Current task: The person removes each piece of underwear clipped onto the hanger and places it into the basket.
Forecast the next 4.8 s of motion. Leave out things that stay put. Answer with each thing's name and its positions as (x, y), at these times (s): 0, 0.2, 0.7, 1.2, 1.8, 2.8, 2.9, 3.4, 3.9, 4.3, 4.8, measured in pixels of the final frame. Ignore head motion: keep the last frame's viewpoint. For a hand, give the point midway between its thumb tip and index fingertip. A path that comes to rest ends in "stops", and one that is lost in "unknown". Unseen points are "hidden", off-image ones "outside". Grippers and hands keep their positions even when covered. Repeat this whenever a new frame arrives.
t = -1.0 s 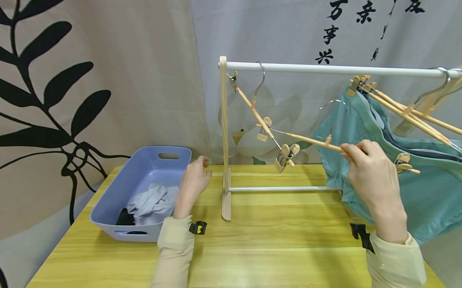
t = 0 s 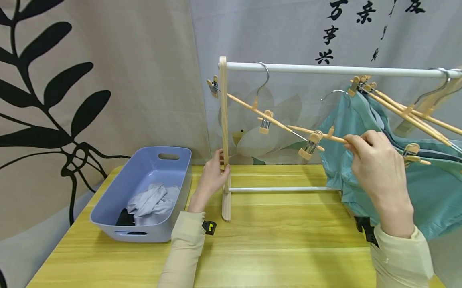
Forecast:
wooden clip hanger: (330, 137) (332, 132) (334, 113) (321, 104) (303, 103) (288, 113) (287, 114) (283, 109) stops
teal underwear: (413, 184) (413, 184) (413, 184) (413, 184) (413, 184) (413, 184) (413, 184) (413, 184) (413, 184) (413, 184) (374, 169)
right hand: (341, 142) (344, 137) (348, 117) (334, 107) (323, 107) (302, 115) (300, 116) (307, 118) (343, 103) (380, 101) (405, 111)

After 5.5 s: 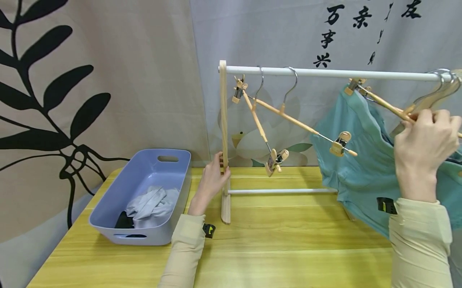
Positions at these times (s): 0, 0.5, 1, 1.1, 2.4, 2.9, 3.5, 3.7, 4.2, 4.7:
wooden clip hanger: (404, 116) (407, 116) (388, 124) (383, 125) (319, 155) (301, 167) (289, 175) (288, 176) (283, 177) (280, 178)
teal underwear: (373, 170) (372, 168) (362, 176) (358, 178) (312, 204) (297, 210) (288, 215) (287, 216) (280, 218) (278, 220)
left hand: (222, 161) (223, 161) (222, 161) (222, 161) (219, 156) (224, 150) (229, 159) (228, 160) (224, 162) (222, 164)
right hand: (411, 115) (411, 112) (390, 122) (385, 124) (322, 154) (303, 165) (292, 173) (290, 174) (285, 175) (283, 176)

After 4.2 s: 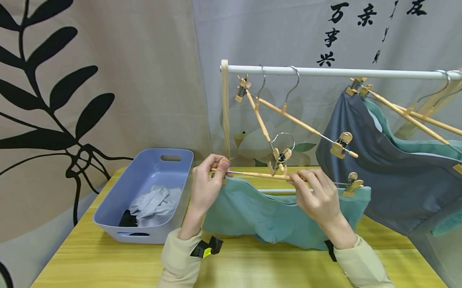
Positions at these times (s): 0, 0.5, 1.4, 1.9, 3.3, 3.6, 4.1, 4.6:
wooden clip hanger: (284, 177) (282, 178) (281, 178) (280, 179) (263, 182) stops
teal underwear: (282, 218) (280, 220) (279, 222) (301, 232) (303, 228) stops
left hand: (226, 161) (224, 164) (223, 164) (222, 165) (246, 181) stops
right hand: (287, 175) (285, 176) (284, 177) (283, 179) (315, 179) stops

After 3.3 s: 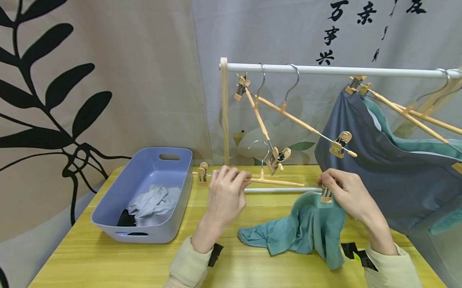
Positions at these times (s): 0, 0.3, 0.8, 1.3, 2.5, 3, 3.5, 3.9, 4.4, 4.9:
wooden clip hanger: (262, 181) (261, 181) (261, 181) (260, 181) (260, 180) (265, 180) (270, 181) (279, 177) (286, 174) (287, 174)
teal underwear: (303, 228) (303, 228) (304, 229) (304, 229) (299, 246) (299, 246) (299, 246) (299, 246) (302, 246) (299, 248)
left hand: (246, 180) (244, 180) (244, 180) (243, 179) (243, 180) (247, 180) (258, 182) (297, 211) (310, 248) (289, 237)
right hand: (314, 178) (313, 182) (313, 182) (313, 182) (310, 179) (279, 184) (281, 184) (291, 180) (297, 177) (299, 178)

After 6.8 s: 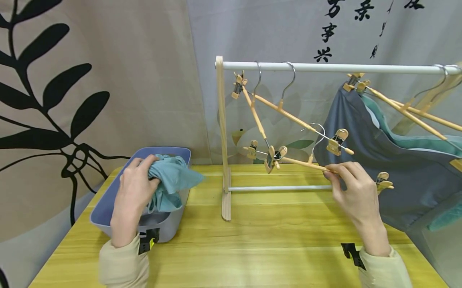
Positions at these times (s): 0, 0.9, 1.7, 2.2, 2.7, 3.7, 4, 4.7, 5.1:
wooden clip hanger: (310, 165) (336, 153) (344, 123) (340, 109) (328, 102) (310, 109) (305, 112) stops
teal underwear: (170, 180) (154, 195) (157, 197) (140, 201) stops
left hand: (153, 168) (137, 182) (151, 187) (187, 168) (218, 152) (225, 151) stops
right hand: (322, 170) (348, 156) (365, 125) (360, 110) (348, 102) (327, 110) (321, 113) (338, 113) (388, 101)

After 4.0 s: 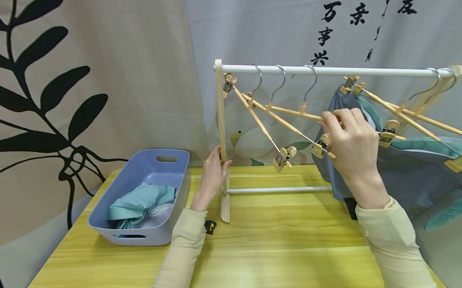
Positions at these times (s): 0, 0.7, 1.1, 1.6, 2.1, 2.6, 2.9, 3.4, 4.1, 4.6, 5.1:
wooden clip hanger: (398, 113) (398, 113) (398, 113) (398, 113) (395, 114) (393, 109) (391, 107) (388, 108) (383, 115) (380, 115) (376, 117)
dark blue-gray underwear: (396, 171) (396, 171) (396, 171) (396, 171) (374, 171) (367, 165) (363, 164) (359, 162) (356, 167) (353, 165) (349, 167)
right hand: (318, 115) (334, 115) (383, 103) (418, 115) (413, 125) (412, 119) (411, 116) (408, 116) (401, 124) (399, 125) (394, 127)

